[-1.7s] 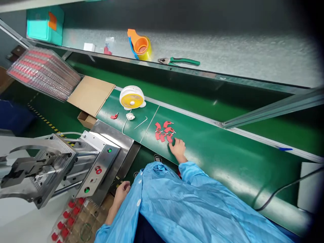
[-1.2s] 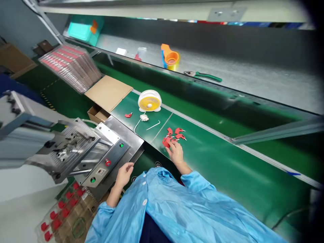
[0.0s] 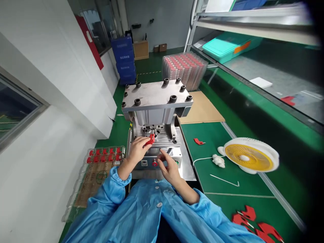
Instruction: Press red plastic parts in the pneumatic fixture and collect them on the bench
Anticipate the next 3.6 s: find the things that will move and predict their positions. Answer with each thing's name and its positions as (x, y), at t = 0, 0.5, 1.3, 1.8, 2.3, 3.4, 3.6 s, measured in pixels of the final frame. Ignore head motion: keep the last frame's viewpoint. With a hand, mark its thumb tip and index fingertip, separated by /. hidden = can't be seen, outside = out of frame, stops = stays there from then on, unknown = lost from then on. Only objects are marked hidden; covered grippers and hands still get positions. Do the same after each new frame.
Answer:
red plastic part with metal pin: (150, 140) (152, 136) stops
left hand: (150, 144)/(151, 139) (152, 140)/(153, 137) (152, 136)/(152, 134) (134, 138)/(133, 134) (134, 165)/(128, 157) (153, 138)/(154, 135) (154, 138)/(153, 134)
right hand: (159, 160)/(159, 149) (168, 159)/(166, 151) (168, 157)/(167, 150) (186, 154)/(188, 151) (179, 164)/(180, 160) (167, 133)/(173, 122) (168, 133)/(173, 122)

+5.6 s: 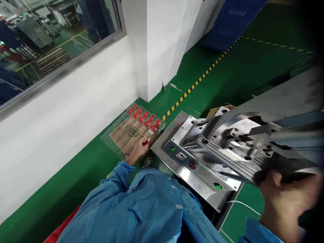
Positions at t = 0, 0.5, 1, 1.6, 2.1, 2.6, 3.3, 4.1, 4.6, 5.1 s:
red plastic part with metal pin: (145, 142) (154, 128) (150, 131) stops
red plastic part with metal pin: hidden hidden hidden outside outside (233, 202) (231, 139) (230, 136) stops
left hand: (149, 144)/(149, 141) (150, 135)/(153, 137) (150, 137)/(152, 137) (159, 157)/(160, 156) (195, 195)/(199, 197) (232, 216)/(232, 214) (234, 145)/(238, 146) (189, 132)/(193, 127) (169, 143)/(171, 134) (170, 135)/(172, 127)

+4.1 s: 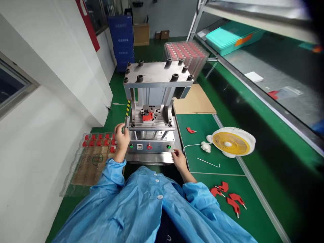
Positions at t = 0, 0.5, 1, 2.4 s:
left hand: (126, 129)/(126, 125) (130, 147)/(126, 139) (123, 140)/(121, 134) (150, 122)/(149, 116)
right hand: (171, 151)/(172, 149) (171, 148)/(174, 145) (173, 145)/(176, 141) (165, 120)/(168, 110)

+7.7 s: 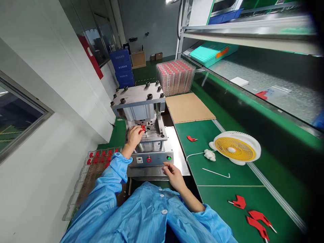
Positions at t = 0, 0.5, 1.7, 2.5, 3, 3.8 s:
left hand: (142, 131)/(143, 131) (131, 133)/(131, 130) (117, 148)/(115, 144) (146, 133)/(145, 130) (146, 133)/(144, 130) (147, 135)/(145, 134)
right hand: (163, 166)/(162, 164) (170, 161)/(171, 158) (175, 144)/(178, 141) (159, 128)/(160, 123) stops

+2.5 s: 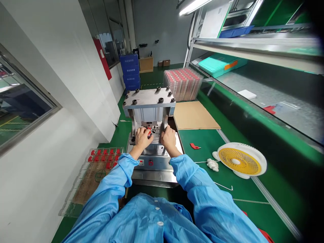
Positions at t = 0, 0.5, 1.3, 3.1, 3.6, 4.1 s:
red plastic part with metal pin: (149, 132) (149, 133) (149, 135) (104, 166) (101, 164) (102, 165)
left hand: (151, 135)/(150, 132) (150, 135)/(149, 132) (151, 137)/(149, 136) (104, 171)/(107, 172) (103, 171)/(106, 168) (121, 178)/(122, 174)

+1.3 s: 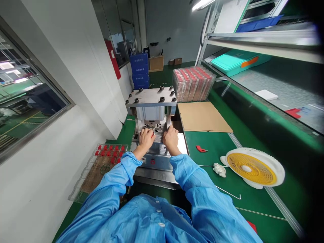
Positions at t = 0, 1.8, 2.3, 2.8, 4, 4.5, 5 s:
red plastic part with metal pin: (152, 134) (109, 161) (107, 159) stops
red plastic part with metal pin: (247, 225) (247, 225) (247, 225) (247, 225) (169, 172) (155, 151) (154, 133)
left hand: (154, 136)/(152, 135) (109, 165)/(112, 166) (108, 165)/(111, 163) (124, 173)/(125, 170) (168, 174)/(173, 168) (150, 151)/(152, 149) (151, 134)/(152, 134)

